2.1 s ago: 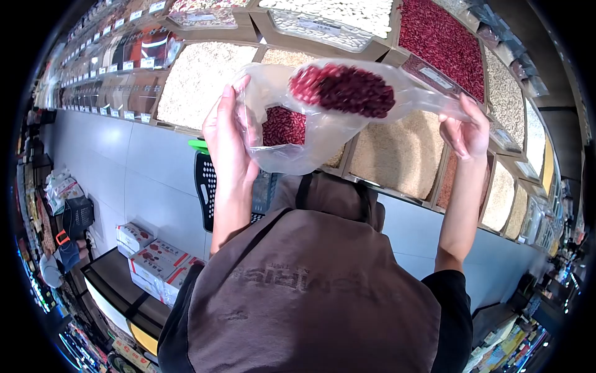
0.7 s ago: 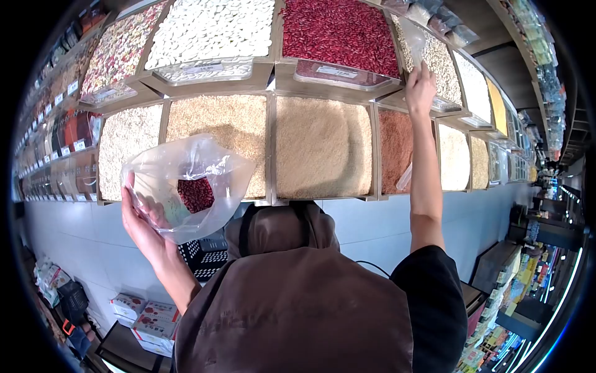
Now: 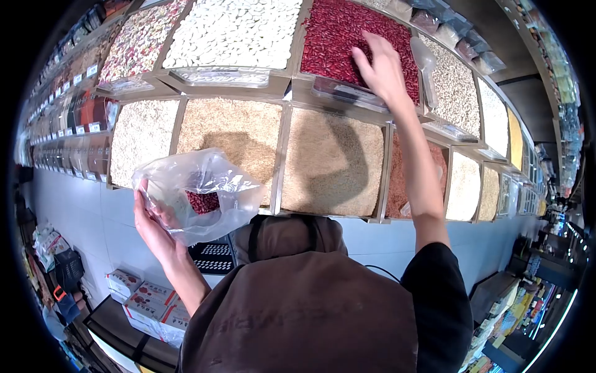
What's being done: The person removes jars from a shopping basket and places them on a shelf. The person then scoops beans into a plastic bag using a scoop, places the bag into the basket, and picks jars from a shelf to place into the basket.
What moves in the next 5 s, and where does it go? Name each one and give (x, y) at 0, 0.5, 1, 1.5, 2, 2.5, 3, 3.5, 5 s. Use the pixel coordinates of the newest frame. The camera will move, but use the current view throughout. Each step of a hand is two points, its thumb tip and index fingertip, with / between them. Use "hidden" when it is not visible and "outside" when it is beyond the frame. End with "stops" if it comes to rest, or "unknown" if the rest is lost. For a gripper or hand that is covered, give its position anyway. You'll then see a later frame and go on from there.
clear plastic bag of red beans: (197, 196) (194, 198) (193, 196) (191, 195) (189, 195) (191, 196) (189, 197) (170, 196) (241, 325)
left hand: (136, 194)/(146, 178) (134, 203)/(145, 186) (133, 201)/(142, 186) (132, 197)/(142, 182) (131, 195)/(141, 186) (132, 197)/(143, 182) (128, 199)/(138, 183) (105, 201)/(110, 182) (213, 369)/(227, 365)
right hand: (357, 50)/(369, 32) (301, 35)/(300, 20) (304, 18)/(304, 4) (316, 28)/(311, 13) (314, 37)/(305, 24) (308, 43)/(298, 29) (318, 35)/(309, 24) (316, 52)/(311, 37) (251, 289)/(235, 266)

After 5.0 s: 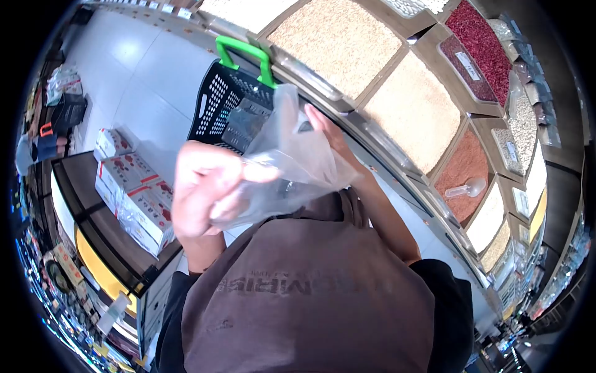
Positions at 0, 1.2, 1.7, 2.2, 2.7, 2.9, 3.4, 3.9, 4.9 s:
clear plastic bag of red beans: (287, 163) (201, 181) (235, 133) (236, 130) (238, 126) (234, 124) (239, 143) (221, 169) (258, 164)
black shopping basket with green handle: (235, 112) (235, 112) (235, 112) (235, 112) (235, 112) (238, 116) (235, 127) (231, 153) (263, 185)
left hand: (228, 163)/(262, 175) (188, 186)/(192, 177) (223, 138)/(220, 142) (233, 140)/(231, 141) (245, 52)/(250, 50) (257, 49)/(261, 50) (257, 62)/(261, 69) (266, 191)/(265, 187) (192, 250)/(198, 249)
right hand: (304, 149)/(311, 109) (197, 183)/(194, 176) (233, 143)/(237, 147) (240, 155)/(243, 156) (243, 147)/(246, 150) (247, 149)/(247, 154) (264, 182)/(265, 185) (240, 241)/(239, 244) (205, 266)/(210, 265)

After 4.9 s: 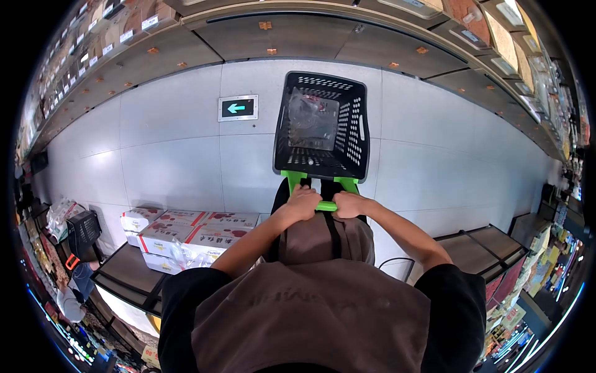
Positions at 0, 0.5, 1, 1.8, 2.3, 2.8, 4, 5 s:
clear plastic bag of red beans: (304, 110) (354, 96) (392, 113) (413, 112) (423, 106) (430, 105) (466, 113) (480, 114)
black shopping basket with green handle: (321, 126) (350, 115) (380, 125) (403, 131) (413, 123) (421, 123) (457, 124) (475, 128)
left hand: (310, 210)/(316, 205) (312, 121)/(311, 118) (364, 88)/(366, 86) (408, 102)/(406, 102) (425, 105)/(421, 107) (437, 108)/(431, 107) (484, 115)/(482, 109) (507, 113)/(504, 112)
right hand: (338, 213)/(342, 210) (315, 152)/(324, 157) (362, 113)/(364, 122) (412, 130)/(410, 133) (432, 130)/(431, 135) (442, 132)/(441, 136) (488, 129)/(485, 131) (505, 127)/(504, 131)

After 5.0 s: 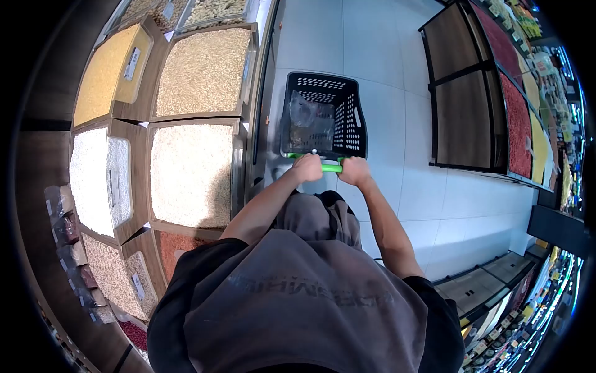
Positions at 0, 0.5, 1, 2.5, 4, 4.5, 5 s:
clear plastic bag of red beans: (302, 109) (307, 66) (326, 33) outside outside outside outside
black shopping basket with green handle: (323, 116) (326, 71) (339, 39) outside outside outside outside
left hand: (316, 172)/(314, 170) (320, 120)/(313, 119) (324, 74)/(320, 72) outside outside outside outside
right hand: (339, 170)/(345, 169) (340, 119)/(345, 119) (347, 76)/(350, 78) outside outside stops

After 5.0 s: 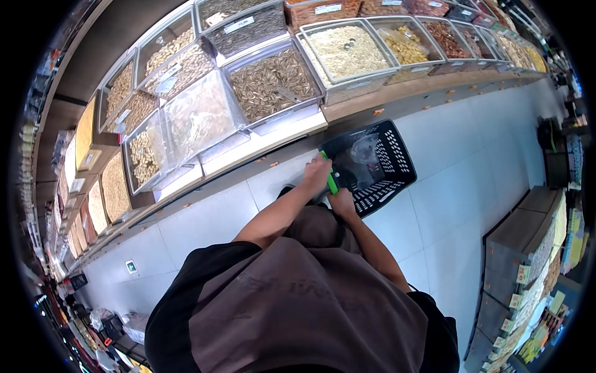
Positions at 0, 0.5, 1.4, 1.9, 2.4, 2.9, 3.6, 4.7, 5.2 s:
clear plastic bag of red beans: (364, 149) (363, 149) (358, 149) (364, 142) (382, 122) (413, 113) (447, 110) (481, 93) (496, 95)
black shopping basket with green handle: (370, 167) (371, 165) (370, 162) (372, 160) (389, 140) (420, 128) (451, 123) (484, 104) (499, 105)
left hand: (325, 172)/(327, 166) (333, 168)/(332, 165) (336, 165)/(335, 162) (334, 168)/(334, 165) (354, 157)/(356, 155) (386, 143)/(385, 141) (421, 128)/(419, 125) (468, 106)/(465, 106) (485, 104)/(482, 103)
right hand: (330, 194)/(336, 197) (335, 192)/(340, 194) (337, 190)/(343, 193) (338, 189)/(345, 192) (362, 177)/(365, 181) (397, 160)/(399, 164) (428, 147)/(428, 150) (471, 122)/(471, 126) (490, 118)/(488, 122)

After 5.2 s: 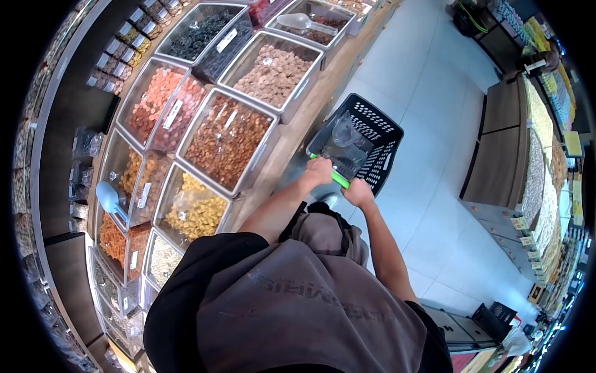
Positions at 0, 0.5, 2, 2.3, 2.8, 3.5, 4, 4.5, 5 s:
clear plastic bag of red beans: (344, 130) (357, 111) (385, 60) (386, 58) (388, 64) (391, 77) (383, 98) (386, 94) (386, 94)
black shopping basket with green handle: (357, 143) (368, 122) (397, 67) (398, 64) (399, 70) (393, 76) (390, 81) (386, 85) (386, 85)
left hand: (327, 177)/(325, 172) (350, 143)/(346, 140) (397, 58)/(393, 58) (397, 59)/(393, 57) (397, 76)/(389, 70) (375, 57)/(369, 56) (358, 46)/(356, 46) (380, 93)/(376, 89) (400, 112)/(395, 112)
right hand: (345, 189)/(349, 188) (369, 155)/(372, 155) (411, 69)/(414, 73) (415, 64)/(417, 68) (401, 60)/(403, 65) (366, 44)/(368, 49) (356, 38)/(358, 43) (363, 79)/(363, 82) (393, 108)/(391, 113)

